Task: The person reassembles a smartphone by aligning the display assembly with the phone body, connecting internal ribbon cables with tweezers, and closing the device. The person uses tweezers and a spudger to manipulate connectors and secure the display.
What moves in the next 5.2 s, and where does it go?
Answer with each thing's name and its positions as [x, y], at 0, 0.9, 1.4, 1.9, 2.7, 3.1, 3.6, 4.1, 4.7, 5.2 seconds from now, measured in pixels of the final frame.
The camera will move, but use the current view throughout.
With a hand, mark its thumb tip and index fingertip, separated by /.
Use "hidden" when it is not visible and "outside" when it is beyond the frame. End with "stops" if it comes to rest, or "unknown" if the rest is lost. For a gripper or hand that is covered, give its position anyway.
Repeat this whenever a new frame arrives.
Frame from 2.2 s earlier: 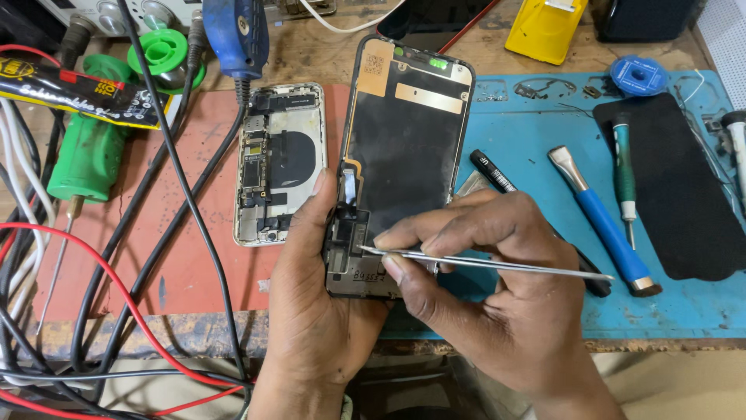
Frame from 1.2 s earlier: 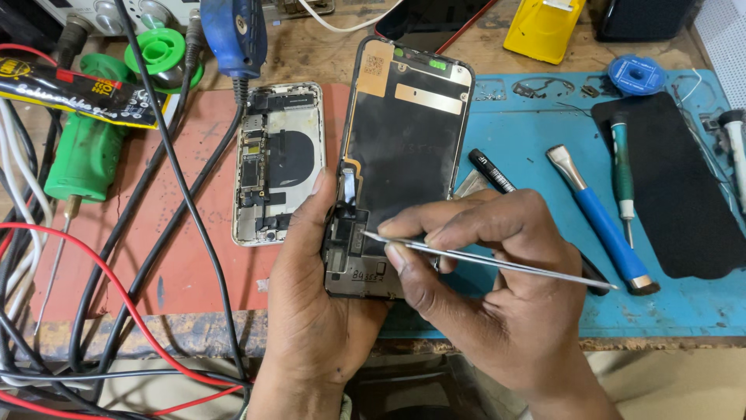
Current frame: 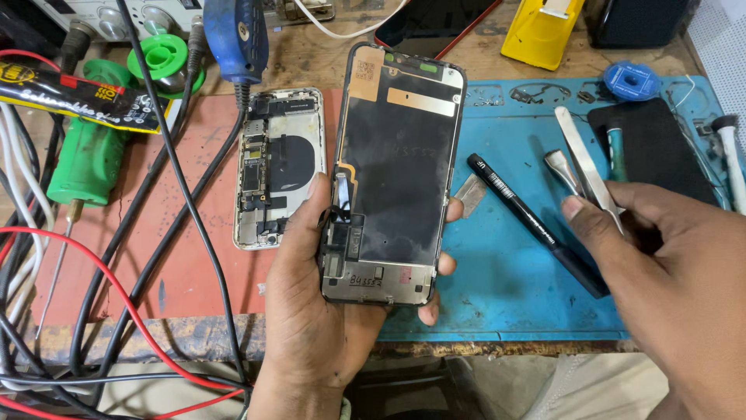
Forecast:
phone display assembly: [394, 175] [398, 173] [401, 173] [402, 170] [413, 178] [417, 190] [416, 181] [402, 172] [396, 166] [403, 171]
curved metal tweezers: [592, 177] [545, 208] stops
blue-handled double-ended brush: [567, 175] [711, 174] [492, 318] [578, 232] [547, 142] [529, 121] [547, 109] [601, 171] [572, 217] [557, 182]
left hand: [307, 180]/[413, 173] [317, 181]/[417, 169] [322, 188]/[396, 183] [325, 181]/[411, 191] [338, 180]/[429, 180] [341, 179]/[434, 180] [334, 177]/[428, 174] [325, 177]/[424, 175] [318, 178]/[412, 179] [325, 176]/[407, 174]
right hand: [577, 209]/[590, 196] [632, 233]/[656, 199] [403, 282]/[411, 223] [486, 265]/[485, 231] [450, 147]/[455, 106] [436, 139]/[426, 103] [462, 149]/[461, 119] [526, 216]/[514, 180] [477, 292]/[456, 242] [463, 260]/[448, 212]

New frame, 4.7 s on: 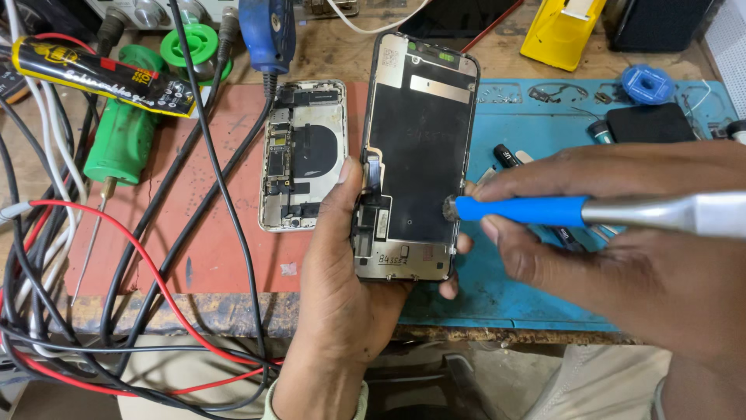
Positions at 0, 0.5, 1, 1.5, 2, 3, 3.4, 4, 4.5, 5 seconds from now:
phone display assembly: [417, 159] [424, 163] [430, 164] [446, 172] [461, 178] [461, 167] [403, 126] [642, 45] [565, 38] [473, 50]
open white phone body: [303, 155] [303, 155] [303, 155] [303, 155] [303, 155] [303, 155] [303, 155] [307, 154] [382, 192] [378, 182]
blue-handled double-ended brush: [589, 211] [579, 175] [598, 124] [603, 77] [620, 86] [632, 179] [625, 188] [605, 214] stops
left hand: [343, 167]/[431, 172] [349, 165]/[427, 167] [355, 170]/[440, 170] [372, 176]/[458, 172] [384, 179]/[463, 177] [360, 181]/[466, 174] [322, 191]/[402, 159] [358, 204]/[266, 147] [418, 235]/[344, 164] [332, 150]/[308, 92]
right hand: [493, 281]/[473, 233] [481, 249]/[467, 203] [474, 194]/[471, 150] [527, 80]/[543, 48] [540, 75]/[551, 63] [626, 151]/[642, 161] [487, 212]/[491, 212] [718, 68]/[595, 84] [652, 65]/[581, 24] [543, 140]/[521, 44]

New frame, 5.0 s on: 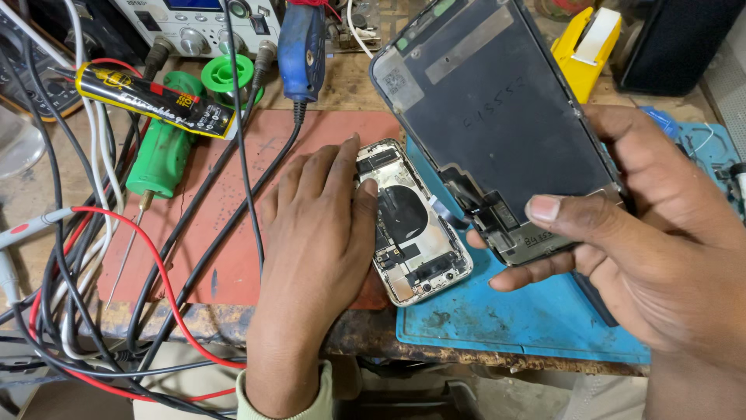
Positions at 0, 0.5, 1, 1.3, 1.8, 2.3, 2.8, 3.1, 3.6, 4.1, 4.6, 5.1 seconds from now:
phone display assembly: [495, 123] [449, 173] [429, 193] [434, 190] [433, 182] [417, 186] [433, 188] [441, 192] [451, 202] [434, 223] [417, 231] [441, 254]
open white phone body: [408, 222] [404, 249] stops
left hand: [367, 191]/[350, 141] [360, 272]/[322, 240] [332, 215]/[311, 162] [336, 213]/[326, 167] [354, 212]/[325, 147] [371, 215]/[313, 152] [379, 224]/[322, 163] [386, 225]/[329, 163] [343, 226]/[327, 169] [316, 209]/[336, 192] [311, 208]/[331, 204] [335, 221]/[345, 207]
right hand: [552, 200]/[535, 120] [498, 214]/[492, 169] [477, 238]/[476, 196] [484, 232]/[499, 172] [486, 226]/[508, 165] [454, 279]/[446, 231] [448, 272]/[459, 239] [473, 253]/[488, 226] [475, 248]/[495, 238] [465, 267]/[459, 241] [482, 266]/[466, 231] [533, 278]/[469, 228]

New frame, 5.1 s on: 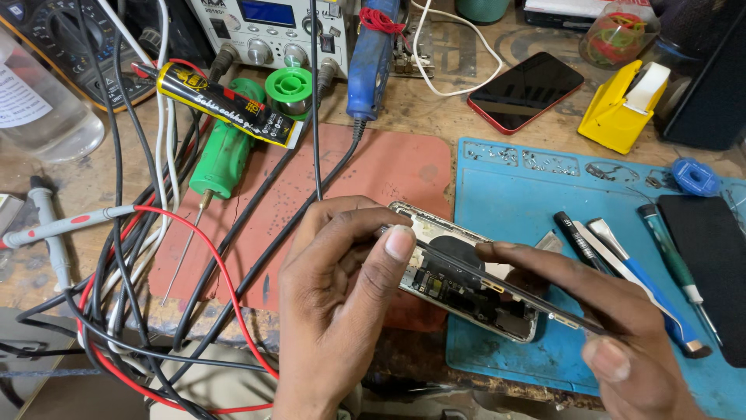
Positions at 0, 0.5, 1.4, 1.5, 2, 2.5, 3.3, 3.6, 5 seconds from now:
phone display assembly: [495, 283] [470, 287] [474, 289] [473, 288] [469, 284] [480, 305] [572, 225] [574, 222] [556, 241]
open white phone body: [458, 273] [458, 273] [458, 273] [458, 273] [458, 273] [458, 273] [460, 271] [468, 273] [426, 295]
left hand: [400, 241]/[404, 228] [394, 295]/[368, 279] [516, 378]/[463, 302] [520, 377]/[464, 301] [530, 378]/[465, 307] [505, 363]/[444, 300] [438, 335]/[412, 245] [472, 339]/[472, 203] [478, 340]/[430, 283]
right hand: [594, 319]/[512, 259] [535, 313]/[489, 265] [542, 311]/[502, 257] [542, 315]/[500, 259] [529, 319]/[507, 245] [549, 324]/[510, 263] [651, 266]/[600, 224] [661, 267]/[608, 225] [646, 275]/[594, 242]

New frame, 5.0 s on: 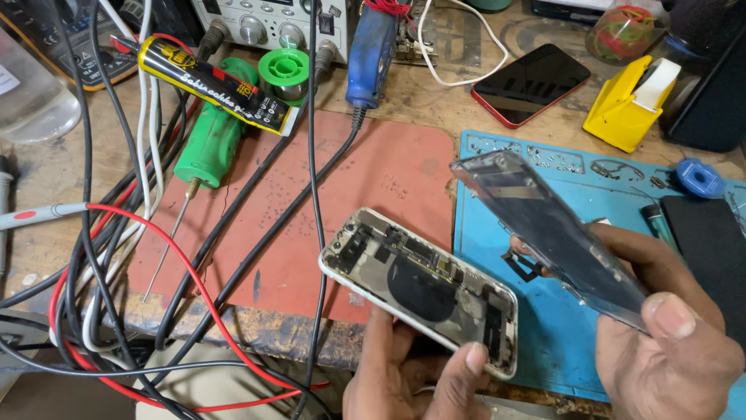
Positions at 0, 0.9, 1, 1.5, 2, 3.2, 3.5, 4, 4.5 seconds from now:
phone display assembly: [554, 239] [469, 256] [470, 258] [501, 264] [491, 307] [497, 238] [489, 218] [481, 225] [412, 208]
open white phone body: [420, 292] [452, 306] [455, 306] [454, 313] [454, 313] [454, 313] [449, 311] [453, 309] [398, 288]
left hand: [472, 340]/[423, 279] [448, 372]/[432, 322] [454, 369]/[445, 297] [474, 308]/[442, 266] [462, 336]/[446, 281] [443, 291]/[419, 267] [449, 374]/[404, 286] [475, 371]/[389, 248] [426, 340]/[315, 241]
right hand: [649, 277]/[591, 241] [555, 290]/[499, 258] [551, 291]/[500, 258] [607, 311]/[522, 262] [514, 321]/[496, 259] [539, 279]/[551, 254] [534, 261]/[550, 232] [524, 259]/[531, 222] [470, 215]/[468, 183]

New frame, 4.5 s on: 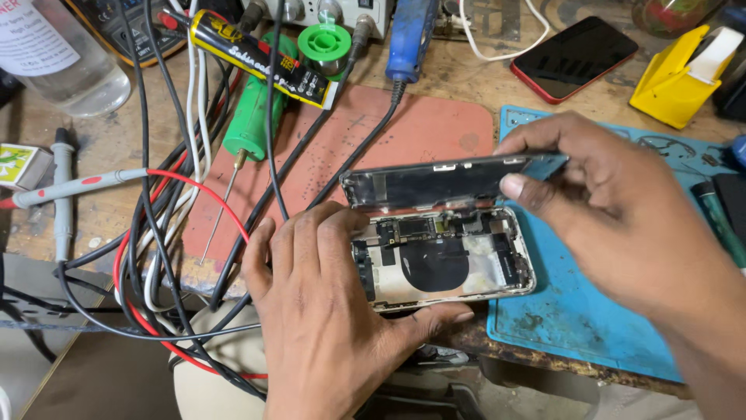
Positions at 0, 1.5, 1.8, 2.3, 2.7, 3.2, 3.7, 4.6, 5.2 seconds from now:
phone display assembly: [449, 183] [401, 177] [392, 167] [320, 96] [391, 177] [395, 173] [387, 172] [469, 196] [456, 163]
open white phone body: [438, 259] [435, 269] [435, 269] [435, 269] [435, 269] [435, 269] [435, 269] [504, 297] [506, 298]
left hand: [464, 310]/[356, 212] [349, 193]/[336, 172] [340, 186]/[327, 168] [277, 158]/[256, 144] [333, 199]/[326, 175] [345, 197]/[334, 175] [335, 201]/[316, 175] [412, 213]/[401, 186] [406, 190]/[382, 162]
right hand: [510, 189]/[508, 158] [630, 259]/[635, 206] [674, 258]/[682, 226] [733, 236]/[745, 223] [714, 243]/[721, 224] [663, 284]/[668, 258] [515, 311]/[527, 283] [552, 364]/[572, 338] [552, 362]/[572, 337]

